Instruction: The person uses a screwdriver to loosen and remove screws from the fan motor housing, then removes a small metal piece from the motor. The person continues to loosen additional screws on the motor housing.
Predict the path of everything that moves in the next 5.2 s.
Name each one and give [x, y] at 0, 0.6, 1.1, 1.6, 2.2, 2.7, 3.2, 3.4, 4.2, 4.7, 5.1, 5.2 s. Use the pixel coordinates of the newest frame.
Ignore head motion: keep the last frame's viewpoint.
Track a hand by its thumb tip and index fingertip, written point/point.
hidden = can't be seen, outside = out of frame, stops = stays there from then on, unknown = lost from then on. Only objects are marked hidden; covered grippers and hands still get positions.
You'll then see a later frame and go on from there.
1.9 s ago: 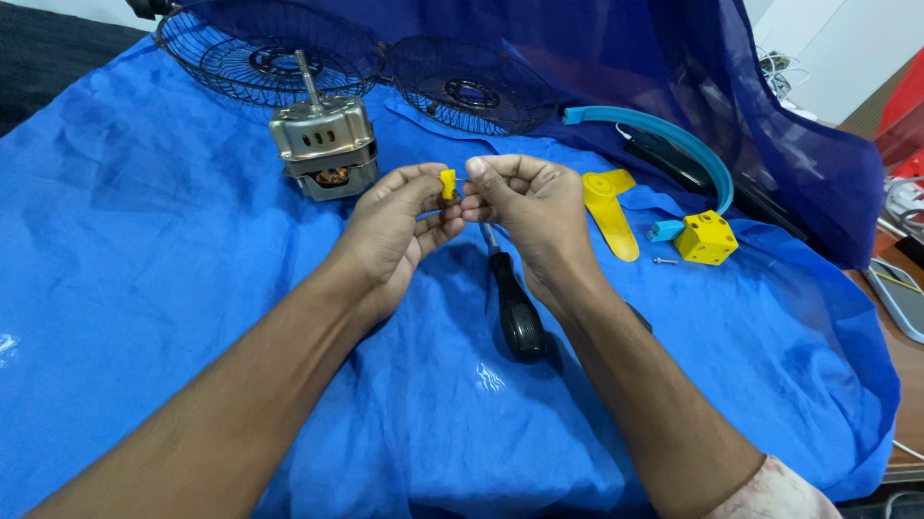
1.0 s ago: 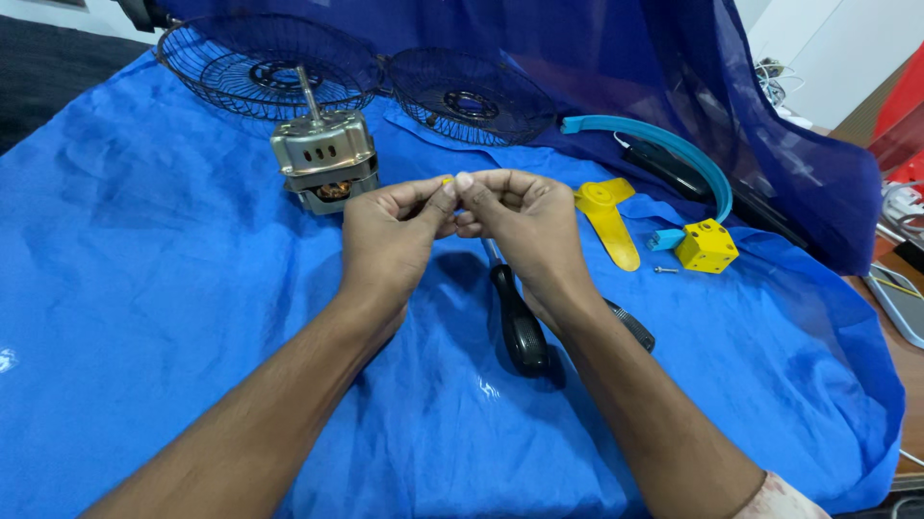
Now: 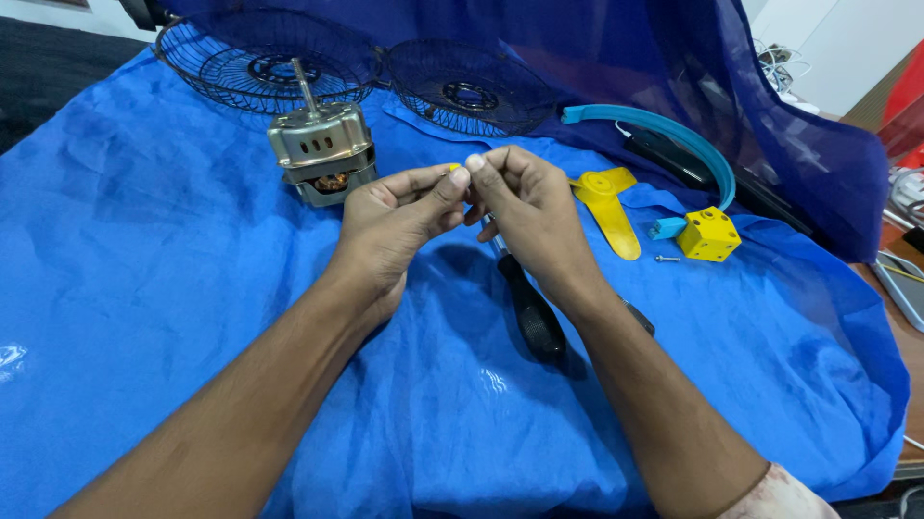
small yellow plastic piece: [455, 170] [459, 180] [454, 192] [461, 187] [443, 200] [579, 212] [652, 249] hidden hidden hidden [646, 240] [624, 224]
yellow fan blade: [598, 190] [598, 190] [598, 190] [598, 190] [598, 190] [598, 190] [598, 190] [598, 190] [526, 90] [514, 100] stops
left hand: [461, 178]/[467, 177] [447, 169]/[463, 178] [440, 171]/[454, 204] [442, 183]/[454, 189] [430, 173]/[442, 216] [437, 189]/[433, 218] [431, 191]/[426, 221] [428, 180]/[423, 219] [346, 105]/[372, 192] [285, 125]/[321, 155] [311, 133]/[343, 163] [312, 133]/[344, 165]
right hand: [470, 159]/[462, 176] [471, 162]/[473, 171] [450, 209]/[449, 177] [459, 199]/[461, 180] [446, 214]/[447, 192] [574, 226]/[584, 216] [632, 218]/[650, 216] [613, 238]/[644, 236] [555, 118]/[547, 126] [597, 215]/[593, 215] [647, 250]/[665, 249] [627, 230]/[637, 228]

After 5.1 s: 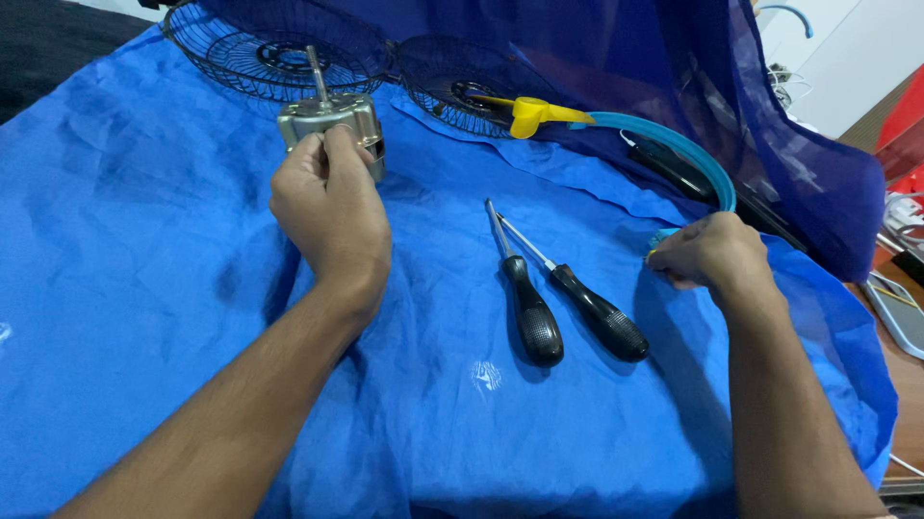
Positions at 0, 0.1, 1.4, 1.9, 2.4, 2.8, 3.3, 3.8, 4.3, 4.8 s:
small yellow plastic piece: [651, 255] [631, 238] [606, 216] stops
long silver screw: hidden hidden [688, 265] [670, 236] [608, 223] [619, 229] [642, 240] stops
black-handled flathead screwdriver: [525, 294] [525, 294] [525, 294] [525, 294] [525, 294] [525, 294] [529, 283] [561, 233] [548, 234] [564, 237]
metal fan motor: [332, 134] [332, 134] [332, 134] [332, 134] [332, 134] [332, 134] [361, 145] [391, 155] [394, 153] [371, 143]
left hand: [339, 134]/[367, 165] [340, 134]/[369, 167] [348, 140]/[374, 171] [373, 131]/[397, 160] [328, 136]/[352, 160] [301, 118]/[267, 146] [363, 95]/[329, 122] [397, 137]/[385, 152] [398, 148]/[364, 132] [381, 155]/[316, 88]
right hand: [652, 264]/[669, 264] [634, 245]/[643, 243] [698, 279]/[709, 266] [675, 240]/[680, 239] [615, 220]/[626, 217] [553, 215]/[565, 224] [515, 297]/[541, 278] [539, 208]/[535, 228] [524, 225]/[514, 236] [544, 250]/[555, 239]

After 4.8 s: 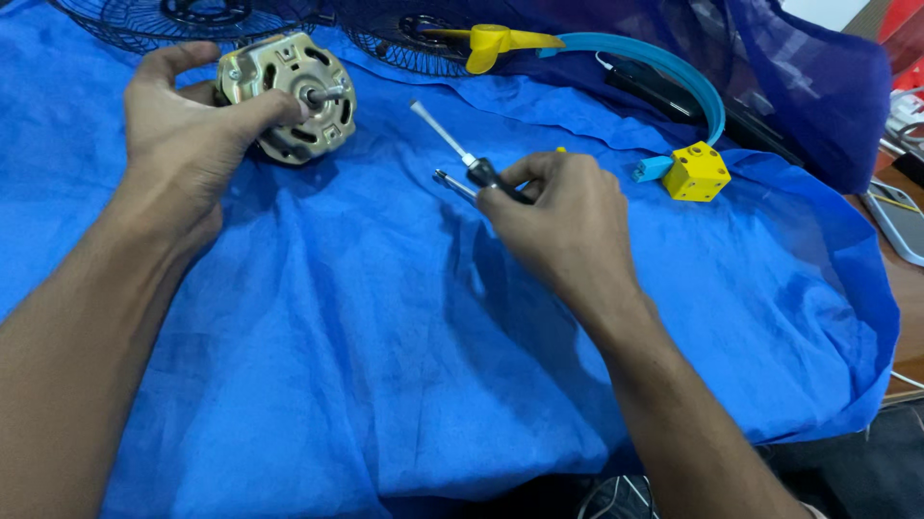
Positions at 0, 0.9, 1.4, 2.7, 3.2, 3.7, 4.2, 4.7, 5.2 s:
black-handled flathead screwdriver: [494, 182] [613, 232] stops
black-handled Phillips screwdriver: [459, 187] [547, 245] [448, 177] [440, 174] [436, 159] [433, 144] [423, 158] [435, 146] [443, 149]
metal fan motor: [289, 99] [316, 108] [319, 108] [333, 104] [336, 105] [338, 109] [336, 107] [335, 108] [342, 114]
left hand: [297, 111]/[216, 42] [320, 124]/[265, 61] [330, 101]/[275, 62] [342, 104]/[288, 54] [342, 105]/[292, 61] [347, 114]/[306, 51] [344, 109]/[304, 52] [344, 107]/[301, 52] [353, 116]/[316, 54]
right hand: [492, 201]/[508, 188] [540, 288]/[549, 243] [457, 193]/[452, 215] [465, 190]/[464, 237] [432, 188]/[444, 192] [434, 182]/[455, 169] [426, 194]/[436, 159] [430, 178]/[448, 163] [455, 201]/[466, 161]

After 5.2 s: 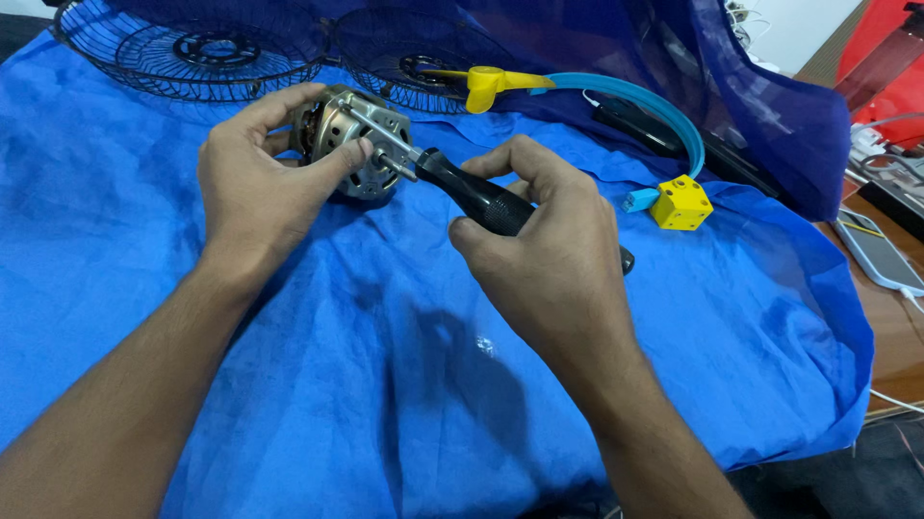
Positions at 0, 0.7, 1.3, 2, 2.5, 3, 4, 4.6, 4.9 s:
black-handled Phillips screwdriver: [452, 179] [467, 192] [470, 195] [479, 199] [480, 195] [491, 192] [481, 201] [488, 191] [484, 198]
metal fan motor: [354, 146] [363, 144] [360, 141] [365, 145] [362, 144] [367, 146] [370, 151] stops
left hand: [364, 147]/[329, 90] [370, 160]/[338, 93] [382, 177]/[340, 88] [395, 160]/[352, 93] [390, 144]/[351, 99] [393, 147]/[354, 98] [391, 156]/[355, 94] [380, 164]/[366, 126] [376, 172]/[368, 160]
right hand: [465, 228]/[474, 190] [463, 216]/[462, 186] [482, 195]/[471, 234] [490, 211]/[480, 199] [483, 228]/[489, 208] [504, 222]/[527, 187] [509, 204]/[506, 204] [505, 206]/[507, 202] [538, 198]/[505, 217]

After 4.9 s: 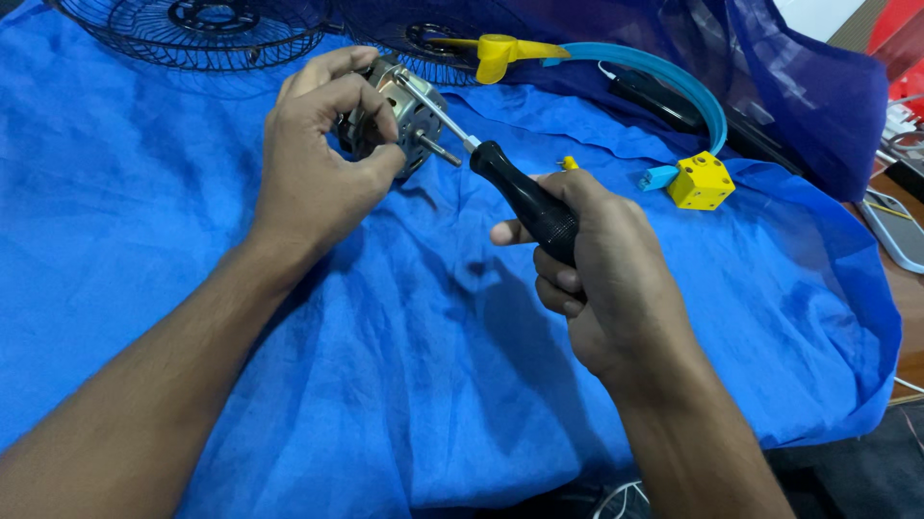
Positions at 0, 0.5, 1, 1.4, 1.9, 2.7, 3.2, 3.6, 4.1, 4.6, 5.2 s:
left hand: [390, 148]/[382, 136] [363, 139]/[386, 149] [356, 104]/[375, 148] [336, 113]/[371, 148] [360, 133]/[377, 147] [376, 130]/[368, 132] [369, 121]/[366, 133] [376, 127]/[371, 132] [355, 122]/[372, 136] [319, 89]/[358, 136] [412, 137]/[363, 136]
right hand: [563, 176]/[526, 196] [561, 165]/[510, 187] [566, 173]/[546, 182] [580, 164]/[559, 178] [575, 165]/[561, 182] [573, 171]/[553, 175] [581, 171]/[571, 179] [588, 176]/[566, 178] [578, 166]/[553, 175] [587, 156]/[560, 167] [570, 168]/[529, 200]

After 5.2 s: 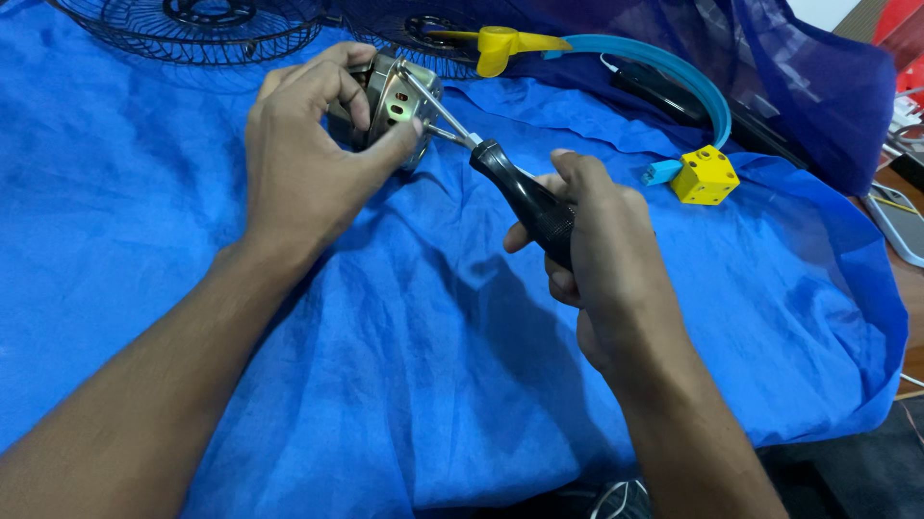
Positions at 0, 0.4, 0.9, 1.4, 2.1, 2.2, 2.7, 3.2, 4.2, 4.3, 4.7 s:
left hand: [407, 131]/[356, 129] [398, 145]/[345, 61] [402, 132]/[355, 60] [399, 130]/[353, 70] [393, 129]/[343, 58] [395, 128]/[343, 58] [392, 133]/[341, 63] [402, 130]/[351, 62] [398, 129]/[348, 79] stops
right hand: [570, 161]/[528, 195] [541, 182]/[517, 206] [529, 177]/[526, 205] [512, 201]/[519, 179] [512, 196]/[535, 164] [526, 192]/[568, 148] [534, 173]/[565, 147] [556, 164]/[574, 144] [537, 198]/[541, 173] [514, 216]/[537, 161] [524, 201]/[543, 158]

